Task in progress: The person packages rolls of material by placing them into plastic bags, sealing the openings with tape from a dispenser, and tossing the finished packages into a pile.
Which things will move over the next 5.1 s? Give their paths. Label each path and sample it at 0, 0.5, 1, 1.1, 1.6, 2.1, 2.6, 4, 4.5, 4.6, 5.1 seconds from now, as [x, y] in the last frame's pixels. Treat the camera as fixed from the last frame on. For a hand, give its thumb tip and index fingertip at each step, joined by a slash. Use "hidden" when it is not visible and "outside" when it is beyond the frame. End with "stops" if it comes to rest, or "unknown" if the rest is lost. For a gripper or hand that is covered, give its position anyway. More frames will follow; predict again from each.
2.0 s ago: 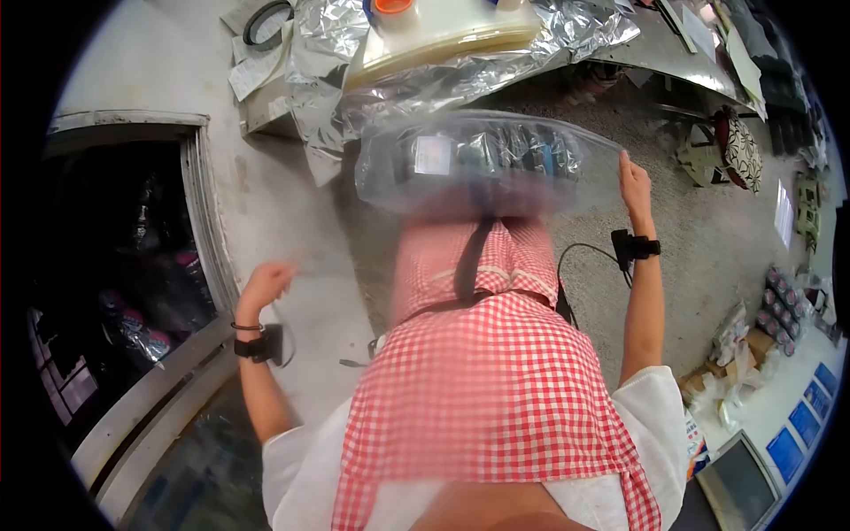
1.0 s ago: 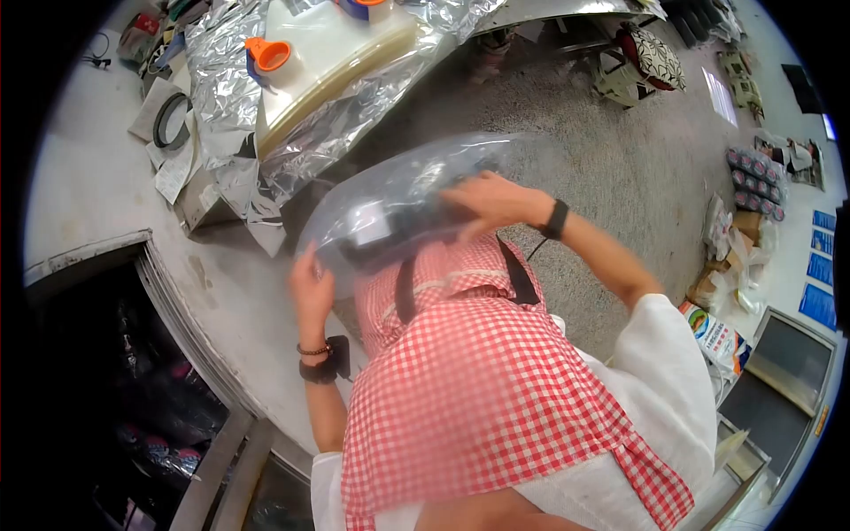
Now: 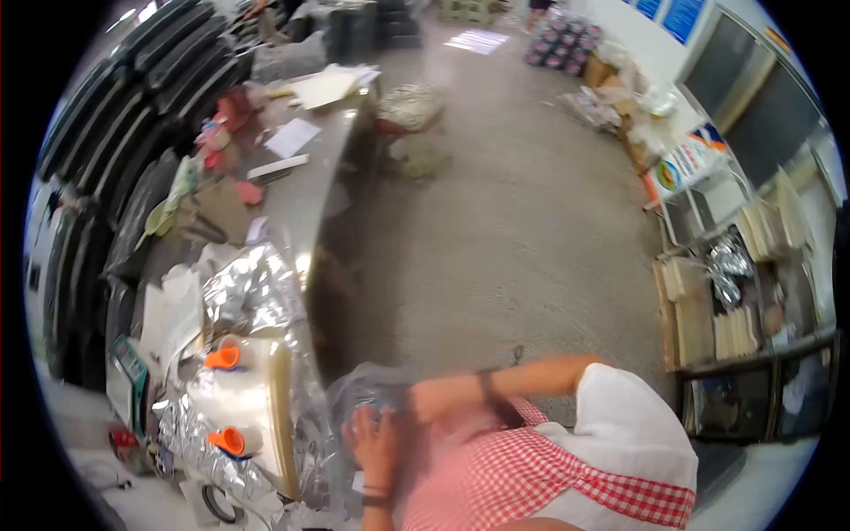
clear plastic bag of dark rolls: [369, 418] [351, 468] [356, 472] [356, 467] [357, 467] [363, 467] [347, 459] [357, 464] [346, 448] [346, 449] [372, 479]
blue and orange tape dispenser: [228, 442] [228, 442] [228, 442] [228, 442] [228, 442] [228, 442] [228, 444] [321, 446] [406, 433] [422, 429] [358, 491]
left hand: [391, 430]/[378, 406] [378, 463]/[377, 458] [381, 479]/[379, 474] [385, 505]/[384, 501] [369, 463]/[371, 465] [373, 441]/[379, 447] [367, 435]/[372, 438] [344, 428]/[349, 434] [334, 425]/[339, 434] [340, 435]/[346, 440] [383, 498]/[389, 501]
right hand: [428, 415]/[431, 411] [386, 457]/[384, 455] [383, 435]/[377, 433] [381, 430]/[377, 425] [369, 433]/[370, 422] [372, 363]/[375, 357] [242, 446]/[236, 435] [315, 437]/[323, 437] [422, 440]/[417, 421] [426, 435]/[420, 415] [355, 479]/[359, 475]

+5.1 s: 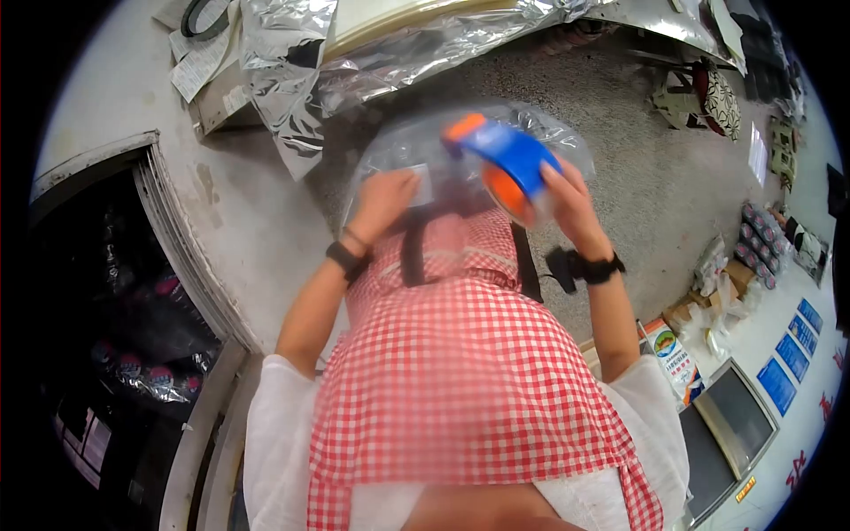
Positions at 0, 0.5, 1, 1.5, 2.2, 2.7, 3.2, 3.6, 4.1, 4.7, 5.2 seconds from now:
clear plastic bag of dark rolls: [465, 159] [449, 133] [461, 127] [513, 189] [480, 255] [455, 245] [452, 246] [445, 241] [442, 236] [457, 225] [458, 194]
blue and orange tape dispenser: [505, 163] [407, 154] [445, 200] [571, 206] [506, 243] [488, 238] [492, 206] [423, 204] [433, 196] [476, 247] [450, 185]
left hand: [418, 179]/[409, 187] [397, 133]/[393, 141] [395, 120]/[392, 137] [472, 221]/[482, 233] [457, 161]/[449, 167] [438, 183]/[429, 139] [434, 226]/[448, 204] [377, 180]/[384, 172] [420, 138]/[419, 147] [454, 157]/[451, 146] [489, 306]/[503, 289]
right hand: [545, 162]/[525, 157] [432, 160]/[431, 158] [444, 204]/[461, 184] [558, 212]/[561, 212] [480, 277]/[495, 272] [470, 273]/[485, 269] [507, 229]/[502, 213] [429, 249]/[433, 231] [442, 227]/[441, 215] [485, 274]/[479, 261] [452, 198]/[449, 187]

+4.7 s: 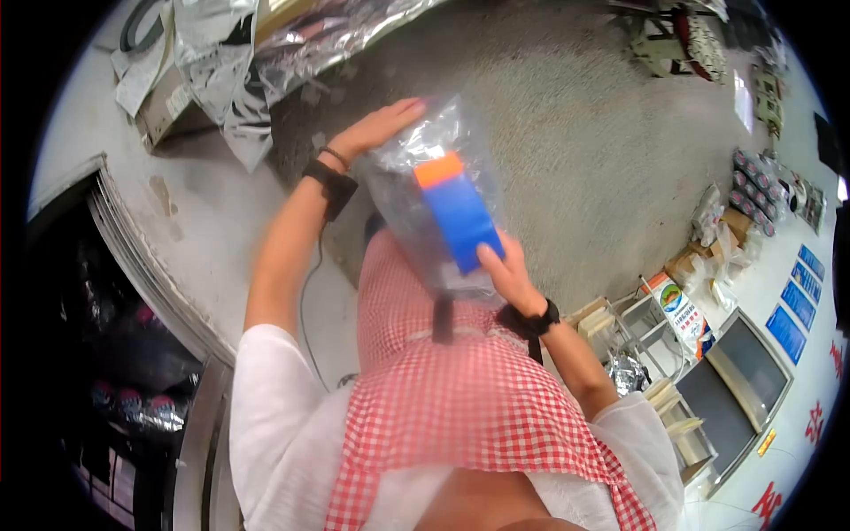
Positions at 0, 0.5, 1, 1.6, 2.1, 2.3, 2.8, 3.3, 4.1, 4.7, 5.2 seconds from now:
clear plastic bag of dark rolls: [436, 192] [428, 151] [402, 186] [414, 206] [443, 188] [462, 207] [434, 168] [377, 160] [408, 217] [361, 224] [413, 183]
blue and orange tape dispenser: [458, 212] [424, 147] [390, 184] [423, 220] [534, 331] [520, 310] [506, 267] [514, 202] [311, 271] [477, 219] outside
left hand: [419, 112]/[416, 103] [484, 283]/[499, 261] [458, 261]/[467, 248] [477, 260]/[474, 245] [470, 205]/[471, 209] [479, 219]/[481, 223] [451, 196]/[456, 194] [379, 189]/[396, 202] [411, 195]/[369, 232] [333, 228]/[296, 242] [415, 242]/[361, 238]
right hand: [475, 245]/[466, 230] [418, 153]/[413, 142] [399, 166]/[399, 172] [428, 195]/[428, 197] [536, 332]/[534, 313] [519, 311]/[519, 290] [499, 266]/[503, 256] [517, 199]/[515, 194] [291, 244]/[312, 231] [503, 199]/[491, 187] [415, 4]/outside

